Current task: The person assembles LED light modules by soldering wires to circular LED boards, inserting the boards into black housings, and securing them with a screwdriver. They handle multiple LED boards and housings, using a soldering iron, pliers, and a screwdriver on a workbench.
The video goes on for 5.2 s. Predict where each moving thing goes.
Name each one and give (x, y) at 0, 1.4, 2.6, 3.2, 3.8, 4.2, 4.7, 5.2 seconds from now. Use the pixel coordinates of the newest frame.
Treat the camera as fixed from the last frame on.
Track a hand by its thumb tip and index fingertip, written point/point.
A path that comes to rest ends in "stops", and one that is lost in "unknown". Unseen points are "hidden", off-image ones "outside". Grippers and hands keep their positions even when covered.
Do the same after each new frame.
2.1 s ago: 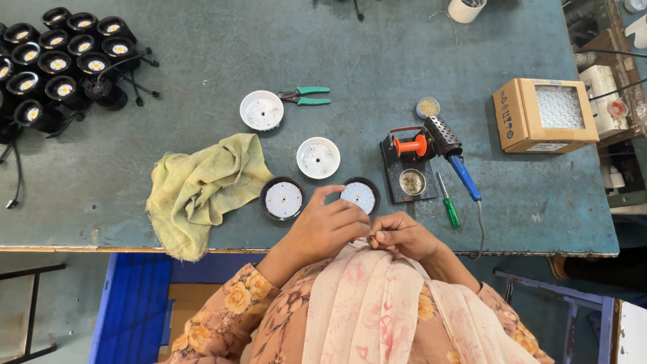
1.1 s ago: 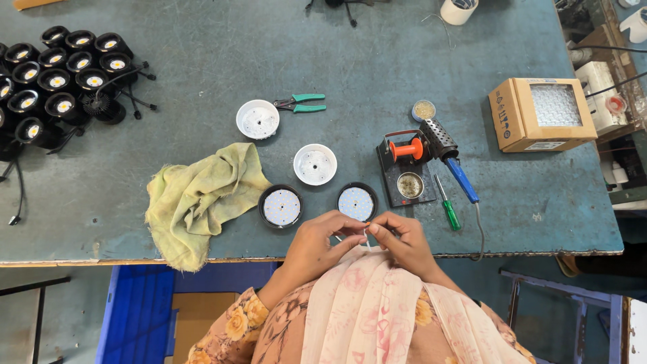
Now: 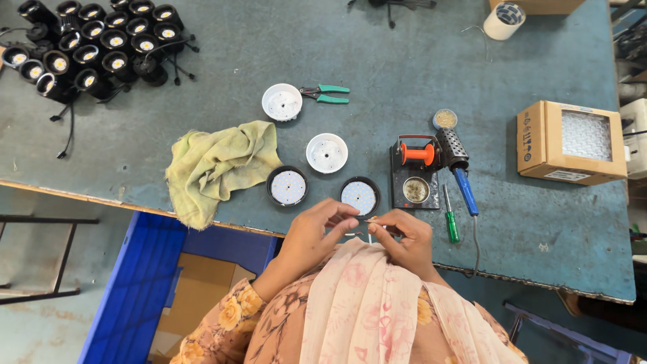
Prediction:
black round housing with LED board: (287, 187) (287, 187) (287, 187) (289, 186) (274, 162) (329, 181) (354, 193) (361, 200)
white wire with orange sleeves: (360, 235) (368, 246) (361, 228) (332, 224) (333, 224) (334, 227) (345, 232) (353, 229)
left hand: (354, 223)/(354, 214) (367, 244)/(365, 235) (359, 215)/(355, 211) (288, 212)/(286, 191) (282, 164)/(278, 156) (318, 183)/(318, 169) (347, 208)/(347, 190) (351, 226)/(352, 201)
right hand: (372, 227)/(374, 224) (378, 243)/(377, 241) (368, 220)/(365, 221) (370, 216)/(368, 211) (371, 214)/(370, 211) (358, 209)/(359, 207) (367, 210)/(371, 208) (373, 214)/(377, 210)

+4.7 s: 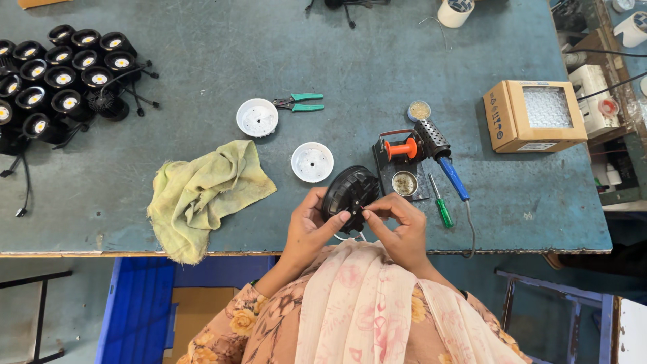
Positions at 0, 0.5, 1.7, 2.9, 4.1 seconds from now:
black round housing with LED board: (351, 198) (359, 205) (373, 203) (378, 216) (382, 218)
left hand: (346, 215)/(342, 196) (355, 233)/(351, 207) (364, 239)/(378, 229) (359, 239)/(371, 231) (353, 237)/(363, 223)
right hand: (366, 213)/(370, 211) (372, 216)/(376, 211) (382, 219)/(380, 206) (381, 233)/(384, 212) (387, 234)/(395, 220)

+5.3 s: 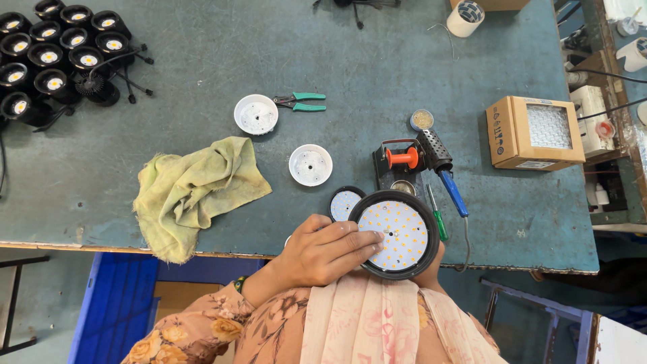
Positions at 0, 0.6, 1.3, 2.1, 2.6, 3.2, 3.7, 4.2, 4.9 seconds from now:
black round housing with LED board: (393, 235) (397, 237) (403, 241) (401, 239) (406, 234) (405, 239) (399, 235) (323, 179) (291, 208)
white wire with orange sleeves: (287, 240) (289, 238) (290, 236) (289, 239) (289, 238) (288, 239) (307, 240) (332, 243) (327, 240)
left hand: (360, 253)/(376, 241) (364, 261)/(380, 246) (369, 264)/(383, 252) (367, 262)/(379, 248) (370, 259)/(382, 246) (369, 261)/(380, 250) (365, 260)/(379, 247) (303, 213)/(308, 198) (291, 211)/(283, 182)
right hand: (402, 239)/(409, 225) (404, 242)/(411, 227) (395, 226)/(385, 218) (407, 226)/(392, 215) (409, 223)/(392, 211) (421, 228)/(403, 211) (389, 241)/(392, 214) (396, 229)/(391, 228) (387, 225)/(382, 225)

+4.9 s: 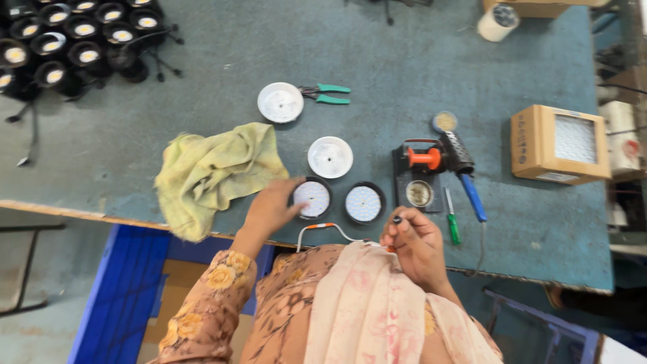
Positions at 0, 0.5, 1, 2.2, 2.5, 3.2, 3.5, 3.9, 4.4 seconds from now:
white wire with orange sleeves: (343, 233) (341, 232) (340, 229) (358, 235) (364, 231) (366, 237) (365, 234) (362, 237) (368, 239)
yellow-green cloth: (216, 177) (220, 174) (228, 145) (225, 173) stops
left hand: (306, 202)/(301, 172) (233, 163)/(211, 142) (202, 123)/(196, 134) (368, 229)/(372, 201) (375, 226)/(378, 214) (370, 233)/(372, 222) (371, 233)/(372, 220) (372, 237)/(376, 225) (372, 236)/(379, 226)
right hand: (404, 223)/(399, 223) (400, 218)/(394, 218) (397, 219)/(394, 222) (387, 218)/(381, 216) (386, 223)/(381, 218) (380, 227)/(370, 225) (380, 233)/(376, 226) (380, 236)/(380, 233) (380, 239)/(391, 224)

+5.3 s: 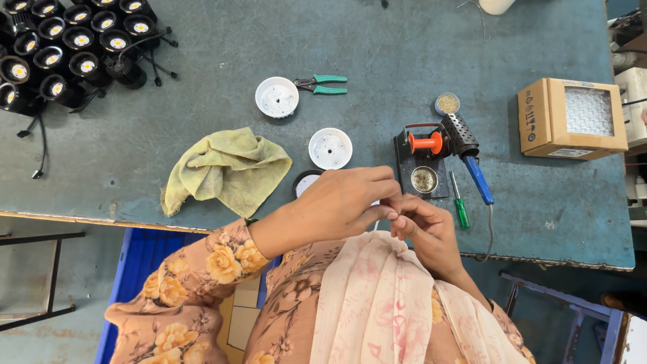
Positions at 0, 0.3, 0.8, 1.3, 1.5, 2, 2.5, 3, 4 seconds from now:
black round housing with LED board: (308, 186) (308, 186) (308, 186) (308, 186) (308, 186) (308, 186) (308, 186) (308, 186) (324, 185)
white wire with orange sleeves: (377, 224) (389, 217) (386, 220) (365, 231) (363, 232) (363, 233) (357, 232) (358, 232) (350, 227)
left hand: (393, 216)/(390, 207) (388, 211)/(390, 204) (390, 209)/(386, 202) (377, 205)/(373, 202) (377, 201)/(375, 199) (372, 209)/(368, 206) (369, 202)/(368, 205) (363, 200)/(367, 207) (306, 174)/(332, 176)
right hand: (396, 219)/(390, 213) (401, 224)/(400, 215) (396, 221)/(397, 211) (382, 209)/(388, 204) (381, 208)/(387, 203) (381, 213)/(384, 210) (375, 211)/(378, 205) (379, 206)/(381, 201) (385, 216)/(387, 209)

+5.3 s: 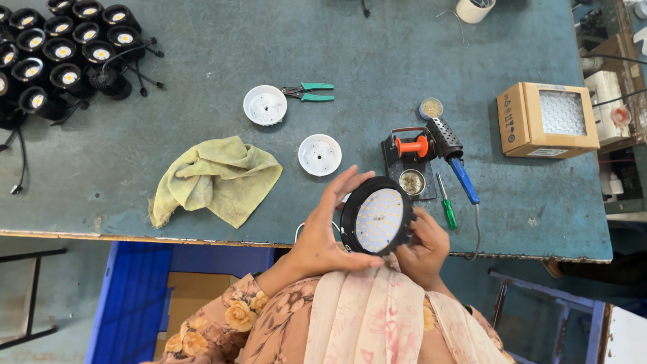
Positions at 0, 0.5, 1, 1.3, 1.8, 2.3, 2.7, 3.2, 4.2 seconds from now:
black round housing with LED board: (376, 216) (387, 219) (372, 207) (359, 209) (338, 207) (336, 207) (335, 207) (346, 207) (401, 217)
white wire with orange sleeves: (301, 227) (301, 226) (335, 226) (382, 233) (360, 219) (363, 218) hidden hidden hidden
left hand: (378, 265)/(351, 166) (389, 271)/(374, 169) (370, 238)/(354, 166) (336, 222)/(345, 179) (303, 212)/(331, 200) unknown
right hand: (394, 233)/(399, 218) (400, 223)/(404, 213) (386, 222)/(393, 213) (368, 224)/(373, 217) (364, 220)/(373, 224) (365, 219)/(375, 225) (359, 230)/(368, 225) (363, 230)/(371, 214) (409, 217)/(410, 194)

